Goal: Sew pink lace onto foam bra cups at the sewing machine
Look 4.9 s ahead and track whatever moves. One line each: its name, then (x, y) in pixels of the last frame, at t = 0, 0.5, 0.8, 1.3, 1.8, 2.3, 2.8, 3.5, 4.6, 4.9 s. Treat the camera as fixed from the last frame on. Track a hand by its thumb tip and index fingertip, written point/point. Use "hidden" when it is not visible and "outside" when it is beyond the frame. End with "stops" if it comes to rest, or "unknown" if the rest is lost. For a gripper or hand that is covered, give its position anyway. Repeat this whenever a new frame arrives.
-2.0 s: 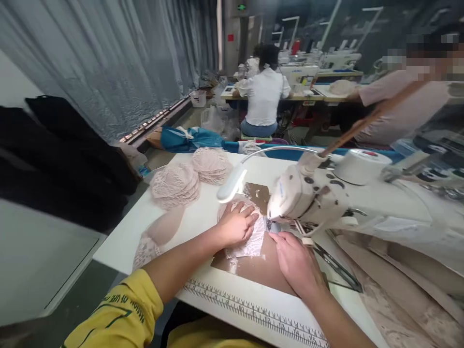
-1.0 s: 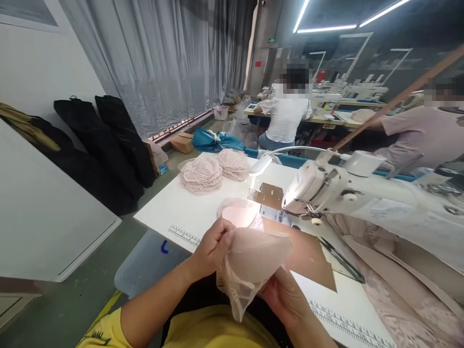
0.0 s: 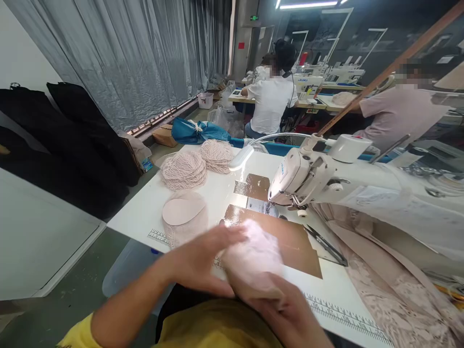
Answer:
pink lace-covered foam bra cup: (252, 261) (251, 271) (248, 287) (255, 264) (248, 272) (264, 274) (249, 256) (253, 271) (254, 267) (253, 260)
left hand: (226, 280)/(239, 238) (245, 293)/(267, 247) (243, 277)/(256, 243) (252, 245)/(256, 246) (244, 251)/(251, 253) (238, 264)/(239, 265) (250, 273)/(255, 255) (254, 273)/(243, 264) (265, 241)/(259, 251) (258, 224)/(248, 233)

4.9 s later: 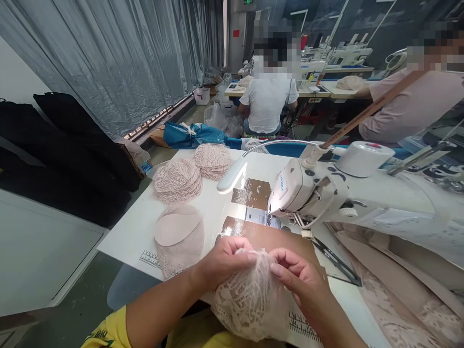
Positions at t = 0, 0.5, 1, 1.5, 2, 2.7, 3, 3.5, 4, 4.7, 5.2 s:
pink lace-covered foam bra cup: (251, 295) (237, 220) (240, 228) (244, 223) (244, 217) (245, 268) (252, 270) (252, 264) (245, 246) (241, 239) (241, 239)
left hand: (254, 253)/(245, 259) (267, 231)/(263, 239) (272, 240)/(269, 246) (266, 230)/(267, 226) (263, 225)/(267, 218) (249, 252)/(264, 251) (266, 260)/(274, 251) (264, 255)/(269, 233) (254, 239)/(268, 222) (257, 245)/(252, 250) (258, 253)/(260, 253)
right hand: (274, 262)/(272, 268) (289, 247)/(280, 246) (285, 246)/(267, 240) (286, 243)/(267, 227) (286, 243)/(267, 228) (285, 244)/(271, 240) (287, 245)/(271, 234) (281, 243)/(268, 236) (283, 240)/(269, 232) (290, 257)/(275, 250) (286, 274)/(266, 260)

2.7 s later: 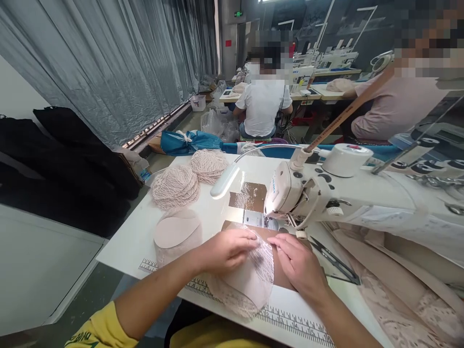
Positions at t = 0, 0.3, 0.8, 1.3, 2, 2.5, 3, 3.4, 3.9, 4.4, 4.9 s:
pink lace-covered foam bra cup: (244, 273) (251, 274) (251, 268) (243, 250) (240, 243) (239, 243) (239, 241) (238, 242) (237, 239) (240, 221) (240, 216)
left hand: (246, 256)/(262, 254) (264, 263)/(272, 253) (263, 258)/(267, 236) (252, 243)/(265, 225) (255, 248)/(251, 253) (256, 256)/(258, 256) (260, 263)/(267, 261) (255, 257)/(264, 250) (250, 248)/(264, 238) (254, 230)/(265, 223) (254, 229)/(266, 226)
right hand: (282, 246)/(269, 243) (285, 247)/(268, 237) (279, 245)/(267, 239) (281, 243)/(267, 234) (288, 259)/(273, 253) (285, 276)/(265, 263) (286, 278)/(268, 264) (289, 271)/(269, 257) (289, 269)/(267, 260) (284, 248)/(266, 235) (283, 240)/(266, 229)

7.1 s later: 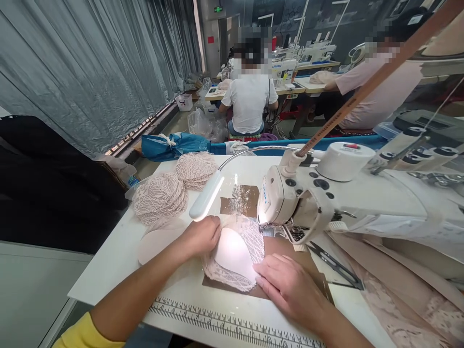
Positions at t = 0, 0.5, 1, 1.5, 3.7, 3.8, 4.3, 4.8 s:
pink lace-covered foam bra cup: (234, 252) (233, 253) (235, 252) (235, 250) (237, 234) (237, 234) (236, 227) (236, 229)
left hand: (222, 227)/(218, 235) (241, 247)/(240, 241) (242, 246)/(243, 235) (238, 242)/(240, 228) (217, 236)/(219, 229) (216, 236)/(217, 232) (238, 238)/(240, 242) unknown
right hand: (262, 275)/(257, 276) (272, 261)/(265, 264) (279, 258)/(260, 253) (277, 255)/(260, 249) (280, 250)/(262, 237) (280, 250)/(263, 238) (276, 253)/(258, 242) (277, 250)/(260, 237)

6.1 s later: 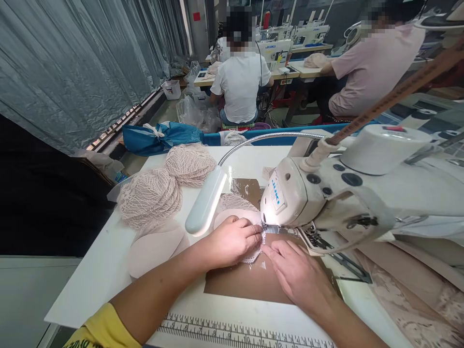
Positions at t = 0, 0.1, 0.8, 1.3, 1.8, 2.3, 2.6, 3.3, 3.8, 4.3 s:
pink lace-covered foam bra cup: (157, 248) (157, 248) (157, 248) (157, 248) (157, 248) (157, 248) (157, 248) (157, 248) (157, 248) (150, 276)
pink lace-covered foam bra cup: (237, 227) (237, 227) (237, 227) (237, 228) (237, 228) (236, 223) (236, 222) (235, 210) (215, 202) (216, 202)
left hand: (254, 244)/(263, 237) (254, 244)/(263, 237) (257, 246)/(260, 234) (260, 254)/(255, 251) (257, 246)/(263, 238) (257, 244)/(261, 235) (258, 249)/(262, 243) (248, 227)/(253, 219) (230, 213)/(235, 205) (145, 248)/(136, 255)
right hand: (280, 256)/(262, 249) (280, 256)/(262, 250) (282, 249)/(265, 238) (282, 254)/(266, 244) (283, 258)/(262, 247) (285, 244)/(268, 232) (283, 251)/(264, 241) (278, 246)/(264, 236) (275, 248)/(266, 237) (276, 250)/(265, 241)

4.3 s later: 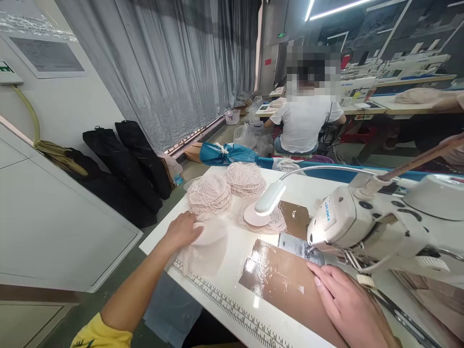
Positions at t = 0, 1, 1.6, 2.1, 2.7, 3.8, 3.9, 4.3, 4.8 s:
pink lace-covered foam bra cup: (204, 247) (290, 295) (287, 293) (280, 284) (277, 274) (275, 273) (275, 273) (274, 266) (275, 264)
left hand: (205, 226)/(198, 228) (290, 253)/(297, 257) (301, 278)/(308, 260) (295, 268)/(308, 253) (304, 281)/(301, 270) (298, 274)/(306, 268) (298, 271)/(306, 267) (298, 262)/(305, 257) (297, 268)/(309, 265)
right hand: (321, 278)/(308, 267) (315, 287)/(310, 296) (317, 280)/(308, 263) (318, 274)/(310, 262) (329, 277)/(312, 268) (330, 287)/(306, 267) (330, 286)/(306, 265) (330, 277)/(312, 262) (323, 280)/(308, 264)

